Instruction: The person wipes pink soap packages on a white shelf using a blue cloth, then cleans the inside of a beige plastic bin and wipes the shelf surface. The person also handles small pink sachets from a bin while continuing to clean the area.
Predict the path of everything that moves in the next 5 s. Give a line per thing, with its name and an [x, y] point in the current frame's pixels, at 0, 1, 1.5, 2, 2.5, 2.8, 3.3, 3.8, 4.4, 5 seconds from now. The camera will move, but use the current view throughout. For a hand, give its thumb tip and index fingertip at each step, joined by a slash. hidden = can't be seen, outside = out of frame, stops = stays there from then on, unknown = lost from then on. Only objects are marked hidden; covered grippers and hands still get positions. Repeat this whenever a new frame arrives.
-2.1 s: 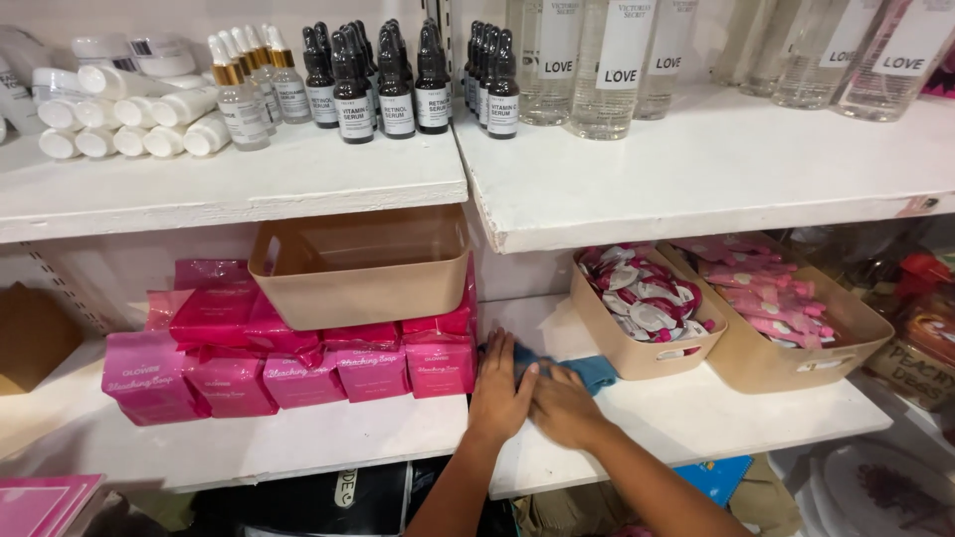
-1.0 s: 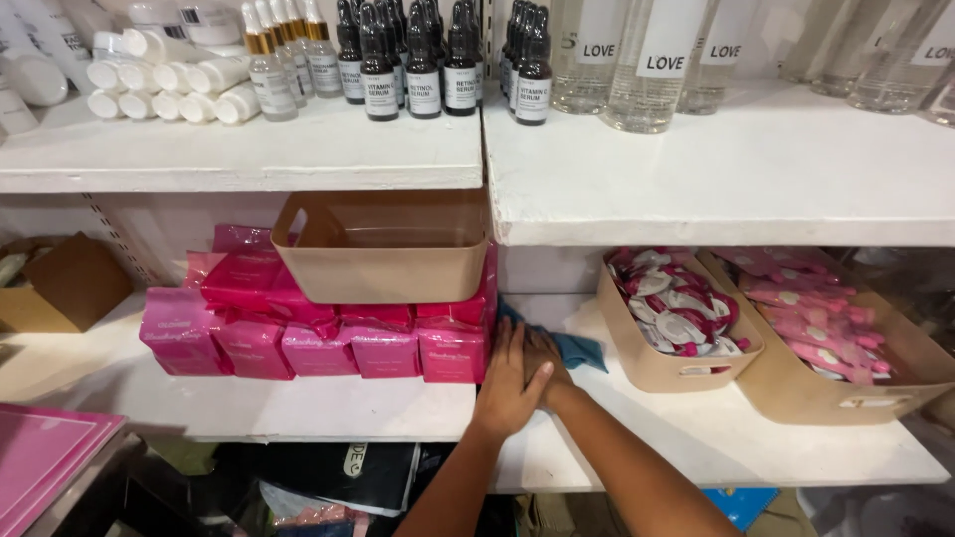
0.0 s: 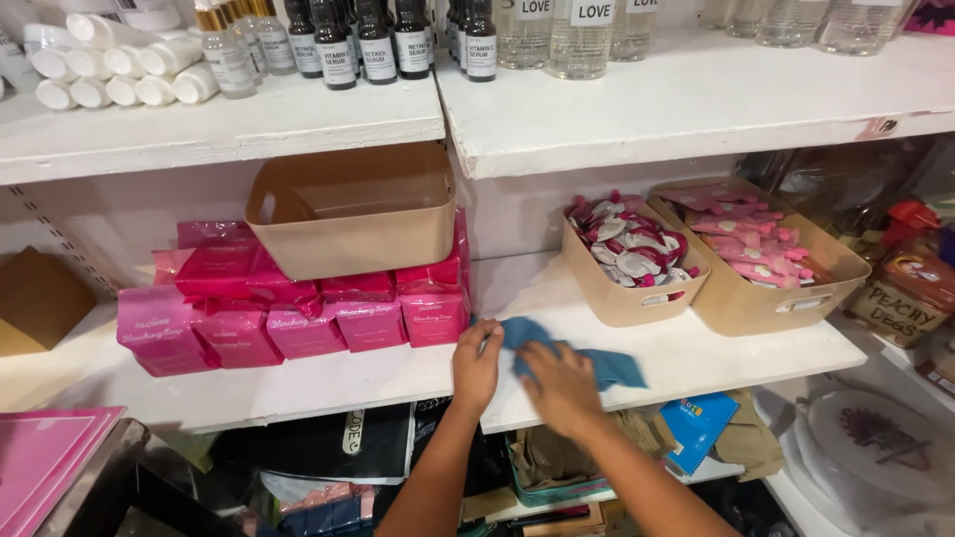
blue cloth: [567, 357] [540, 272] [553, 331] [554, 360] [524, 342] [525, 344] [593, 342] [689, 347] [669, 390] [670, 352]
empty beige plastic bin: [354, 213] [354, 213] [354, 213] [354, 213] [354, 213] [377, 218] [464, 238] [643, 254] [620, 304] [605, 289]
left hand: [498, 332]/[496, 326] [526, 329]/[498, 313] [524, 339]/[507, 328] [511, 375]/[512, 351] [490, 274]/[445, 205] [476, 260]/[450, 195] [548, 289]/[518, 285] [677, 335]/[645, 322] [599, 349]/[583, 329] [639, 351]/[623, 333]
right hand: [522, 381]/[522, 350] [510, 291]/[513, 270] [528, 369]/[523, 338] [528, 385]/[522, 354] [542, 318]/[540, 294] [548, 315]/[546, 277] [616, 305]/[603, 277] [706, 314]/[712, 271] [664, 367]/[666, 337] [656, 341]/[660, 313]

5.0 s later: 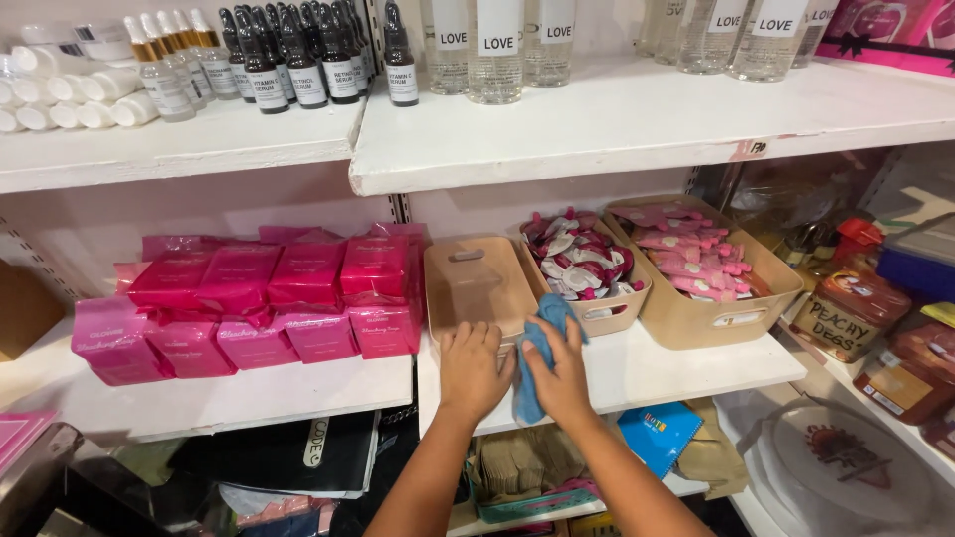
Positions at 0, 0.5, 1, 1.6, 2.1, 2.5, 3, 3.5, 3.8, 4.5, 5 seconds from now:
blue cloth: [539, 355] [549, 362] [561, 351] [560, 345] [552, 349] [548, 349] [591, 308] [633, 266] [632, 265] [605, 264] [611, 261]
empty beige plastic bin: [480, 295] [489, 296] [497, 289] [497, 285] [489, 286] [485, 286] [476, 290] stops
left hand: [512, 355]/[497, 338] [528, 347]/[506, 335] [521, 325]/[515, 323] [523, 322]/[518, 320] [514, 330]/[506, 324] [509, 336]/[500, 328] [561, 310]/[529, 250] [616, 287]/[594, 234] [611, 284]/[591, 240] [595, 278]/[569, 246] [598, 276]/[579, 251]
right hand: [527, 345]/[530, 318] [539, 348]/[552, 313] [552, 338]/[563, 304] [550, 335]/[562, 302] [543, 337]/[552, 305] [537, 340]/[550, 308] [579, 321]/[600, 289] [627, 291]/[624, 256] [624, 283]/[621, 252] [602, 275]/[598, 249] [606, 271]/[604, 246]

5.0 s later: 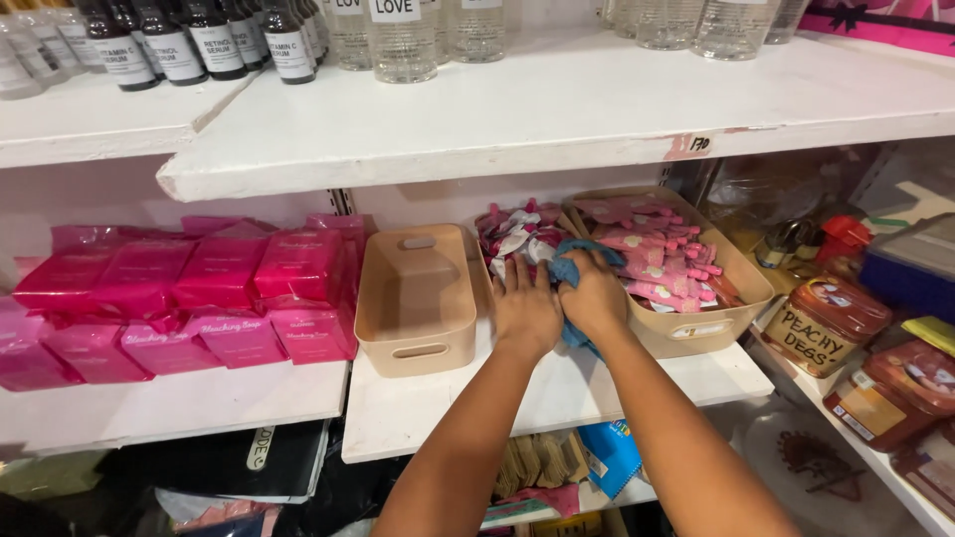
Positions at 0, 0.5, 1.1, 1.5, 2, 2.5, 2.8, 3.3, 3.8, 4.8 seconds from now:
blue cloth: [571, 273] [576, 272] [568, 266] [565, 266] [560, 274] [572, 263] [571, 270] [572, 280] [570, 285] [566, 299]
pink and white sachet: hidden hidden hidden hidden hidden [534, 261] [534, 265] [529, 275] [528, 301] [523, 327]
left hand: [556, 290]/[538, 259] [561, 291]/[544, 260] [561, 284]/[540, 258] [559, 282]/[539, 260] [552, 287]/[534, 262] [540, 279]/[520, 261] [539, 276]/[517, 256] [504, 267]/[511, 256] [495, 286]/[520, 263] [486, 307]/[510, 288]
right hand: [566, 284]/[565, 255] [569, 287]/[565, 255] [566, 284]/[559, 255] [563, 279]/[569, 229] [554, 280]/[564, 255] [560, 279]/[582, 249] [560, 278]/[582, 251] [562, 288]/[581, 259] [561, 292]/[579, 262] [558, 308]/[572, 274]

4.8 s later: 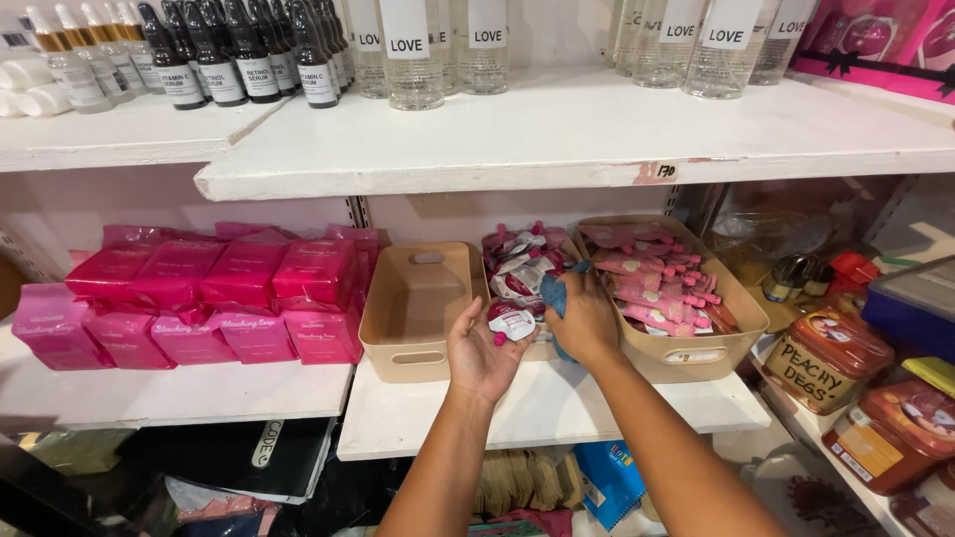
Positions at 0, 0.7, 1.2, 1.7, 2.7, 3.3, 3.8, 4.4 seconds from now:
blue cloth: [557, 301] [553, 305] [554, 318] [560, 324] [569, 315] [534, 298] [584, 322] [583, 349]
pink and white sachet: [510, 321] [511, 327] [511, 342] [524, 303] [528, 312] [517, 315] [541, 309] [576, 288]
left hand: [477, 299]/[502, 285] [489, 305]/[508, 299] [489, 315]/[509, 310] [491, 287]/[520, 271] [487, 291]/[521, 280] [495, 290]/[524, 280] [527, 297]/[534, 282] [564, 289]/[557, 266]
right hand: [549, 309]/[563, 278] [552, 320]/[557, 284] [552, 338]/[554, 303] [557, 343]/[561, 306] [557, 313]/[571, 284] [535, 310]/[539, 278] [580, 286]/[594, 272] [574, 306]/[580, 276]

